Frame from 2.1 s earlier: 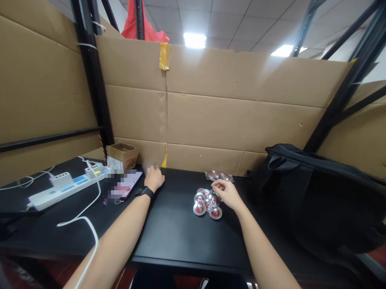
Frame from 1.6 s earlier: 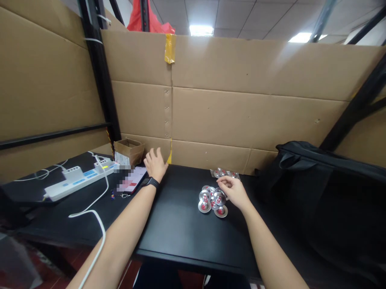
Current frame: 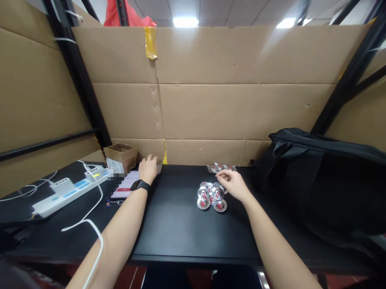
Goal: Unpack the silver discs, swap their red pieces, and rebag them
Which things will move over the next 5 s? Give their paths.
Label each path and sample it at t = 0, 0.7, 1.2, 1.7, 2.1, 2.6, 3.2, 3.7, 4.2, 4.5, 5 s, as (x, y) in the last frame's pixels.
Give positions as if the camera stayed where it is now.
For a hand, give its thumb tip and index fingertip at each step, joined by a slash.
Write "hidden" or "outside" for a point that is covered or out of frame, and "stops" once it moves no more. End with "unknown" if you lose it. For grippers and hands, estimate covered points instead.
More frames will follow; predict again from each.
clear plastic bag: (215, 168) (215, 168) (214, 166) (199, 166) (204, 169) (201, 168) (209, 173) (207, 171) (198, 171) (199, 171) (202, 167)
silver disc with red center: (215, 168) (215, 168) (216, 166) (200, 169) (203, 172) (206, 169) (207, 186) (198, 199) stops
left hand: (154, 164)/(157, 158) (182, 179)/(185, 175) (182, 179)/(187, 175) (200, 174)/(197, 164) (202, 177)/(199, 171) (194, 172)/(188, 163) (204, 186)/(202, 178) (201, 178)/(198, 167) (199, 173)/(197, 172) (195, 172)/(196, 171) (194, 175)/(201, 171)
right hand: (218, 178)/(216, 178) (222, 173)/(218, 165) (219, 172)/(217, 162) (201, 173)/(203, 164) (205, 174)/(207, 167) (211, 168)/(209, 166) (216, 168)/(214, 165) (215, 166)/(212, 165) (204, 173)/(206, 170) (207, 172)/(209, 167) (209, 171)/(218, 167)

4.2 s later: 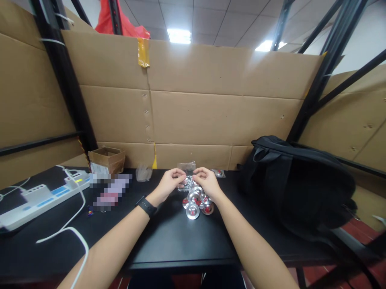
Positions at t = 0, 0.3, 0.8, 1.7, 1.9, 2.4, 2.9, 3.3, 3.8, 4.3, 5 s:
clear plastic bag: (187, 174) (188, 175) (190, 171) (171, 173) (163, 169) (139, 172) (136, 170) (139, 171) stops
left hand: (188, 177)/(186, 176) (184, 176)/(185, 175) (183, 179)/(190, 175) (168, 175)/(173, 175) (167, 180)/(168, 172) (156, 180)/(149, 174) (152, 177)/(143, 176) (154, 175)/(144, 177) (155, 174)/(149, 179) (153, 175)/(148, 177) (153, 176)/(147, 176)
right hand: (193, 177)/(194, 174) (195, 176)/(197, 171) (198, 174)/(207, 171) (200, 175)/(205, 165) (200, 176)/(204, 166) (200, 176)/(204, 165) (199, 177)/(202, 167) (199, 178)/(200, 169) (198, 179)/(199, 169) (200, 178)/(198, 173) (221, 178)/(220, 174)

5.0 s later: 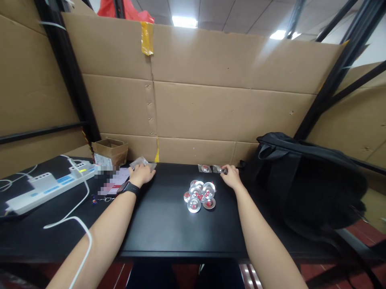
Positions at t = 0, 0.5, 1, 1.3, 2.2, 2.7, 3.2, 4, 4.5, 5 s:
clear plastic bag: (219, 169) (218, 169) (217, 173) (218, 172) (197, 165) (195, 163) (194, 163) (191, 168) (207, 162) (209, 162)
silver disc with red center: (222, 170) (221, 170) (219, 174) (221, 173) (202, 163) (201, 163) (198, 163) (190, 169) (185, 175) (186, 185)
left hand: (155, 170)/(149, 170) (160, 173)/(153, 172) (171, 173)/(170, 166) (173, 173)/(175, 168) (185, 168)/(187, 166) (188, 166)/(181, 165) (185, 165)/(187, 164) (190, 173)/(189, 171) (185, 174)/(182, 176) (182, 183)/(179, 182)
right hand: (223, 174)/(222, 170) (220, 178)/(217, 171) (219, 177)/(216, 168) (223, 176)/(221, 173) (204, 163)/(207, 162) (202, 164)/(205, 162) (202, 165)/(203, 163) (197, 171)/(196, 168) (213, 163)/(214, 162) (212, 163)/(214, 162)

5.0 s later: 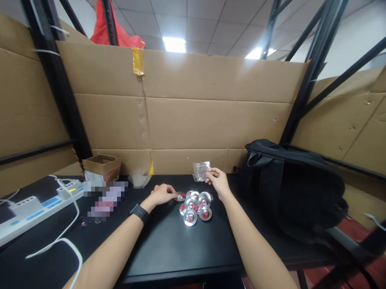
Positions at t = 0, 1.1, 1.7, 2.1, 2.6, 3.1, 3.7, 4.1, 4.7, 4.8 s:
clear plastic bag: (201, 171) (183, 183) (186, 177) (186, 176) (184, 176) (183, 180) (184, 181) (195, 174) (188, 181) (187, 184)
left hand: (177, 195)/(173, 194) (181, 182)/(176, 176) (180, 180)/(174, 178) (183, 183)/(186, 180) (185, 189)/(186, 176) (182, 184)/(175, 164) (175, 174)/(175, 166) (192, 194)/(197, 189) (183, 183)/(184, 172) (183, 183)/(184, 172)
right hand: (205, 172)/(207, 171) (188, 186)/(191, 184) (186, 186)/(185, 178) (188, 187)/(187, 175) (190, 188)/(187, 173) (191, 189)/(190, 168) (193, 183)/(193, 173) (195, 182)/(197, 171) (194, 182)/(193, 167) (194, 181)/(193, 168)

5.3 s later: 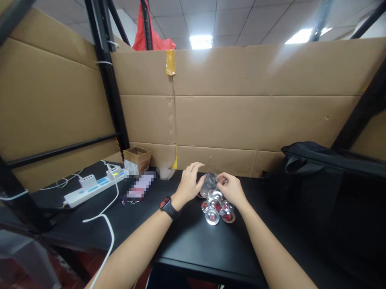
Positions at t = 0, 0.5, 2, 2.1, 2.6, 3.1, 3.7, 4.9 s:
clear plastic bag: (209, 183) (215, 175) (216, 174) (215, 175) (210, 178) (165, 168) (163, 170) (166, 172)
left hand: (203, 177)/(205, 166) (206, 186)/(214, 186) (211, 187)/(215, 183) (212, 188)/(215, 184) (206, 182)/(207, 182) (175, 177)/(174, 173) (176, 179)/(170, 177) (179, 178)/(173, 178)
right hand: (220, 184)/(217, 180) (218, 182)/(220, 173) (218, 181)/(226, 173) stops

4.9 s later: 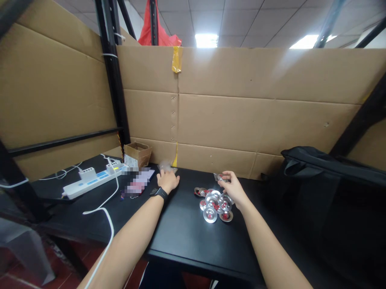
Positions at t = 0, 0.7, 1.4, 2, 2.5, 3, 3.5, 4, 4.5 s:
bagged silver disc: (218, 177) (218, 177) (218, 177) (222, 179) (221, 179) (225, 180) (229, 182) (232, 177) (216, 175)
left hand: (179, 176)/(172, 176) (170, 174)/(171, 173) (174, 171)/(172, 173) (178, 173)/(175, 174) (190, 176)/(191, 172) (189, 178)/(194, 173) (191, 178)/(196, 174) (193, 178)/(197, 169) (205, 178)/(210, 180)
right hand: (219, 181)/(223, 174) (219, 181)/(222, 174) (224, 178)/(226, 175) (231, 184)/(227, 179) (225, 186)/(222, 181) (226, 185)/(224, 181) (229, 186)/(226, 181) (230, 180)/(231, 175) (213, 181)/(213, 172)

